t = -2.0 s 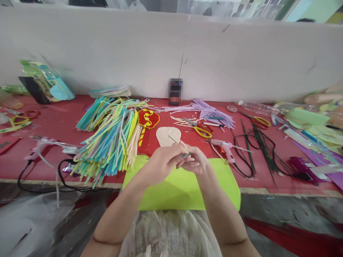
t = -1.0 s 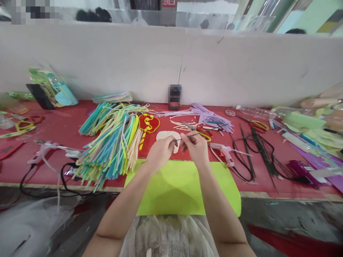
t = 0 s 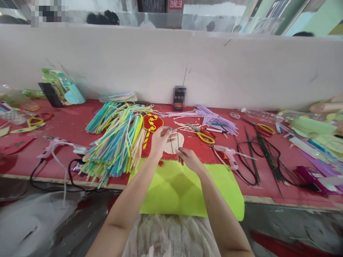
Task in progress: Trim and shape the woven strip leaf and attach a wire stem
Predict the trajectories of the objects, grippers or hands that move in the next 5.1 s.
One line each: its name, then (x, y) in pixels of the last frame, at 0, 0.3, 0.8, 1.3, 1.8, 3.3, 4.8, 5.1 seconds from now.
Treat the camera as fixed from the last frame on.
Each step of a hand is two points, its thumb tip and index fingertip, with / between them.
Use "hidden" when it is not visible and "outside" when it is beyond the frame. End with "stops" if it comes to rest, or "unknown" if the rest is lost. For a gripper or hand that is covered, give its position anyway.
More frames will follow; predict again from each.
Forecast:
woven leaf, cream on one side and lilac on the other: (173, 142) (173, 142) (173, 142) (173, 142) (173, 142) (175, 142) (167, 127) (167, 126)
thin dark green wire stems: (178, 146) (174, 146) (173, 145) (174, 145) (174, 145) (180, 146) (171, 146) (171, 145)
left hand: (171, 130)/(170, 129) (170, 130)/(169, 129) (172, 129)/(172, 129) (175, 131)/(175, 129) (174, 131)/(173, 128) (165, 137)/(163, 137) (166, 131)/(165, 126) (168, 133)/(168, 127)
right hand: (176, 150)/(180, 159) (172, 153)/(176, 161) (173, 151)/(169, 155) (173, 152)/(170, 157) (175, 152)/(170, 148) (178, 150)/(175, 152) (170, 154)/(171, 159) (171, 154)/(172, 158)

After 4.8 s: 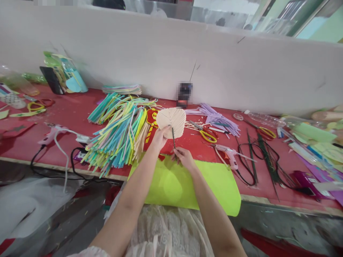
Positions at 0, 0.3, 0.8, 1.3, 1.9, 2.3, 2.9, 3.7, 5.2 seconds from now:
woven leaf, cream on one side and lilac on the other: (171, 122) (172, 121) (171, 120) (178, 121) (182, 124) (184, 126) (184, 126) (182, 125) (167, 121)
thin dark green wire stems: (174, 141) (175, 141) (173, 142) (176, 144) (176, 145) (178, 145) (178, 145) (179, 145) (174, 150)
left hand: (170, 127)/(170, 121) (172, 128)/(172, 123) (174, 128)/(170, 121) (178, 133)/(175, 123) (179, 136)/(178, 127) (182, 137)/(180, 129) (181, 138)/(180, 130) (182, 136)/(179, 128) (164, 124)/(165, 120)

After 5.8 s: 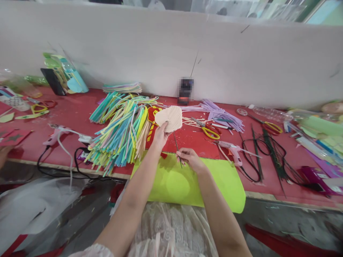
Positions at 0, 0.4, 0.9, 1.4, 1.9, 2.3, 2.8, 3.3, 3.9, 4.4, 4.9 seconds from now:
woven leaf, cream on one side and lilac on the other: (169, 119) (169, 118) (167, 117) (165, 115) (164, 115) (166, 114) (165, 114) (173, 129) (173, 136) stops
thin dark green wire stems: (177, 148) (178, 149) (179, 149) (180, 149) (182, 145) (184, 146) (183, 144) (201, 139) (196, 137) (193, 124) (193, 125)
left hand: (167, 122)/(168, 120) (167, 122)/(167, 120) (167, 122)/(167, 119) (169, 123)/(166, 117) (172, 125)/(167, 117) (173, 126)/(168, 117) (173, 125)/(167, 116) (177, 132)/(177, 131) (171, 147)/(171, 148) (172, 141)/(174, 136) (171, 142)/(173, 137)
right hand: (177, 153)/(177, 157) (178, 152)/(178, 157) (178, 150)/(179, 155) (178, 148)/(179, 154) (182, 146)/(183, 153) (183, 146)/(184, 153) (183, 147)/(184, 153) (202, 143)/(202, 144) (200, 140)/(199, 141) (195, 129)/(193, 130) (195, 128)/(192, 127)

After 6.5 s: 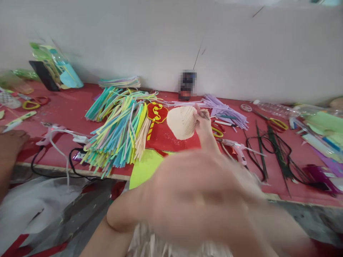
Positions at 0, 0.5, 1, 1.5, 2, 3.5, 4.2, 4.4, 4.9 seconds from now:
woven leaf, cream on one side and lilac on the other: (182, 122) (212, 130) (199, 125) (180, 119) (177, 120) (179, 118) (178, 118) (178, 117) (181, 115)
thin dark green wire stems: hidden hidden hidden (205, 136) (192, 151) (193, 151) (194, 150) (194, 150) (192, 152)
right hand: (195, 114)/(197, 112) (204, 114)/(192, 111) unknown

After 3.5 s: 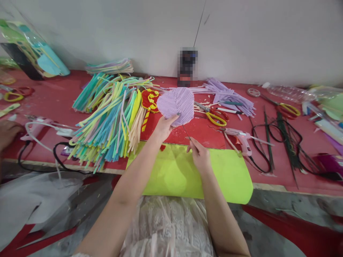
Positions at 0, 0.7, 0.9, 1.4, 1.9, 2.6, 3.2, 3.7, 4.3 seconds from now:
woven leaf, cream on one side and lilac on the other: (176, 106) (174, 106) (175, 105) (177, 102) (179, 101) (176, 102) (176, 105) (179, 106) (187, 115)
thin dark green wire stems: (192, 142) (193, 141) (193, 141) (191, 144) (190, 143) (194, 142) (196, 141) (202, 138) (211, 125)
left hand: (179, 115)/(177, 110) (178, 115)/(174, 108) (179, 115)/(176, 108) (181, 116)/(180, 110) (182, 117)/(181, 111) (181, 116)/(179, 110) (184, 122)/(183, 112) (186, 125)/(184, 113) (189, 127)/(187, 120)
right hand: (191, 144)/(186, 137) (192, 144)/(189, 136) (192, 144)/(189, 136) (190, 143)/(185, 138) (190, 145)/(183, 142) (193, 143)/(190, 136) (194, 141)/(192, 135) (207, 134)/(203, 139) (203, 119)/(202, 123)

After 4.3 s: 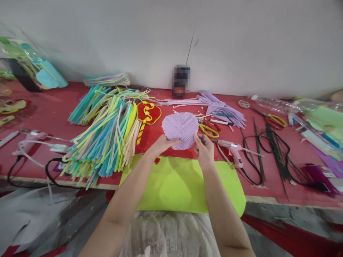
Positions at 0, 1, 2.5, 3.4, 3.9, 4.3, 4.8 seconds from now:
woven leaf, cream on one side and lilac on the other: (181, 130) (175, 128) (172, 132) (175, 126) (177, 122) (178, 124) (181, 131)
thin dark green wire stems: (203, 140) (197, 128) (194, 122) (192, 129) (200, 133) (197, 130) hidden
left hand: (182, 142)/(181, 134) (173, 133)/(171, 131) (170, 134)/(168, 130) (169, 130)/(167, 127) (180, 145)/(171, 124) (166, 128)/(163, 123) (171, 131)/(172, 132)
right hand: (195, 135)/(195, 138) (195, 134)/(190, 134) (188, 125)/(186, 123) (187, 127)/(187, 132) (185, 130)/(187, 136) (189, 127)/(192, 135) (209, 122)/(198, 125)

